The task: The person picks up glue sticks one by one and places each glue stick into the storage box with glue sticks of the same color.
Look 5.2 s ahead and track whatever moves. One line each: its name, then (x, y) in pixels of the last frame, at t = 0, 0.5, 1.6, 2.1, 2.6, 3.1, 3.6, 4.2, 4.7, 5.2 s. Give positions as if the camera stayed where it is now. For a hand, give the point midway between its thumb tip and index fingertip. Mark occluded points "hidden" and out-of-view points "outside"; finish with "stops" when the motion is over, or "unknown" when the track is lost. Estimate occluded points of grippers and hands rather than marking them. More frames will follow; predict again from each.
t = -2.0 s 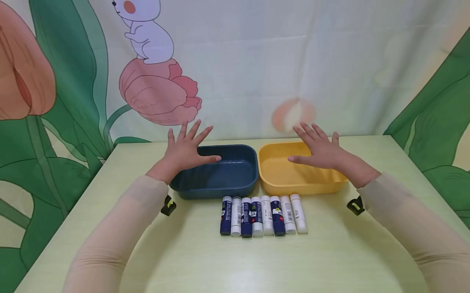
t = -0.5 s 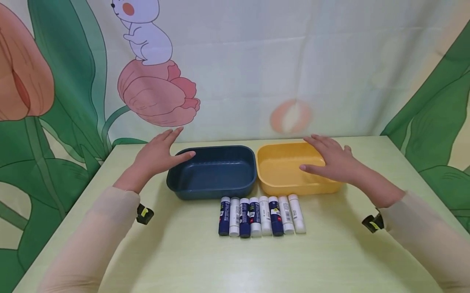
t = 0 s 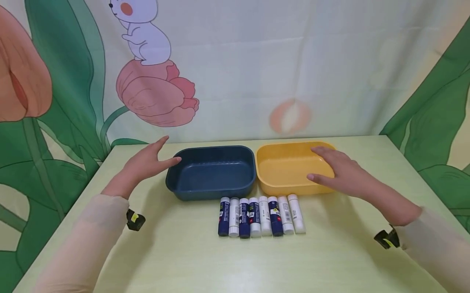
white glue stick: (297, 214) (297, 214) (297, 214) (297, 214) (297, 214) (301, 216) (302, 214) (305, 210) (304, 190) (299, 164)
left hand: (176, 148) (171, 157) (175, 166) stops
right hand: (296, 162) (299, 178) (288, 198) (284, 199) (283, 200) (285, 202) (287, 200) (289, 196) (288, 178) (283, 156)

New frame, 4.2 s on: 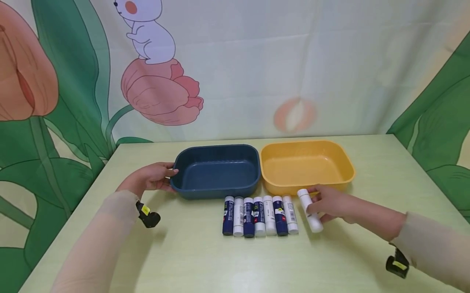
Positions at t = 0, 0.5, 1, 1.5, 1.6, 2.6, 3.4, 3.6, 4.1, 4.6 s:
white glue stick: (310, 210) (309, 190) (304, 164) (298, 137) (295, 133) (277, 138) (271, 159) (271, 164) (268, 168) (269, 172)
right hand: (293, 196) (292, 178) (287, 156) (281, 133) (279, 130) (264, 134) (259, 156) (258, 161) (256, 167) (256, 169)

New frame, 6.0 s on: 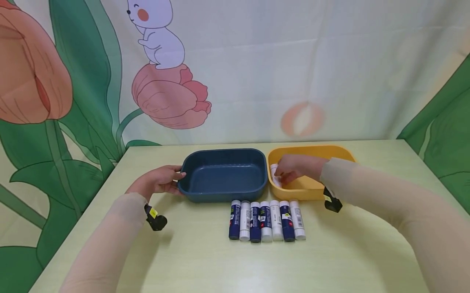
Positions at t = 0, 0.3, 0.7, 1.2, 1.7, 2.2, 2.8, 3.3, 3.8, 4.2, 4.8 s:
right hand: (265, 172) (270, 156) (277, 147) (284, 149) (286, 171) (290, 191) (290, 202) (287, 203) (284, 206) (285, 205) (291, 204)

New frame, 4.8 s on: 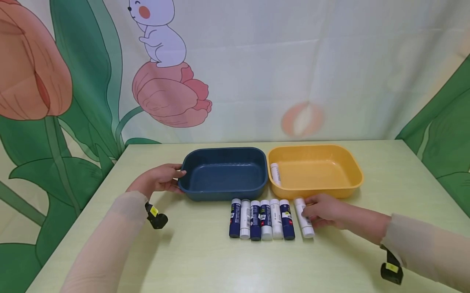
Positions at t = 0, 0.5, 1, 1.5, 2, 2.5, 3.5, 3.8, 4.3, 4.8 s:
white glue stick: (303, 218) (305, 215) (308, 201) (306, 163) (300, 134) (297, 122) (283, 150) (284, 160) (283, 172) (284, 173)
right hand: (290, 203) (290, 199) (291, 185) (291, 153) (284, 128) (281, 121) (270, 145) (270, 155) (270, 167) (270, 170)

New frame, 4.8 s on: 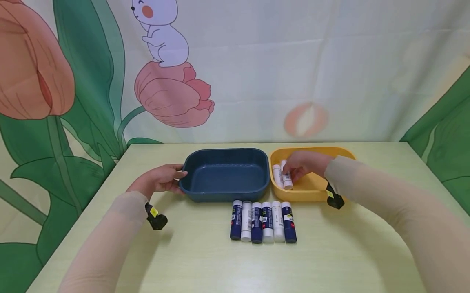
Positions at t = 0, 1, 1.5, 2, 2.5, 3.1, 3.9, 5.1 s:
dark blue glue stick: (289, 222) (289, 222) (289, 222) (289, 222) (289, 222) (289, 222) (288, 222) (298, 223)
right hand: (272, 171) (272, 168) (283, 148) (293, 170) (293, 179) (290, 194) (280, 205) (284, 207)

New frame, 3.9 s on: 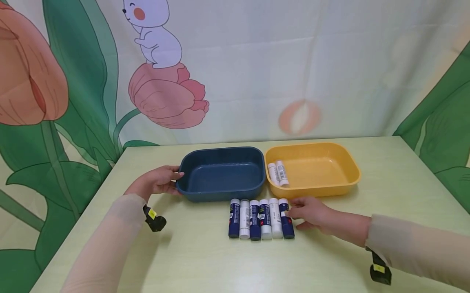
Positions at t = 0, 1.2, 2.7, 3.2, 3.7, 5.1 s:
dark blue glue stick: (286, 218) (295, 218) (260, 127) (248, 147) (248, 159) (241, 175)
right hand: (277, 202) (282, 203) (250, 123) (239, 142) (239, 153) (231, 159)

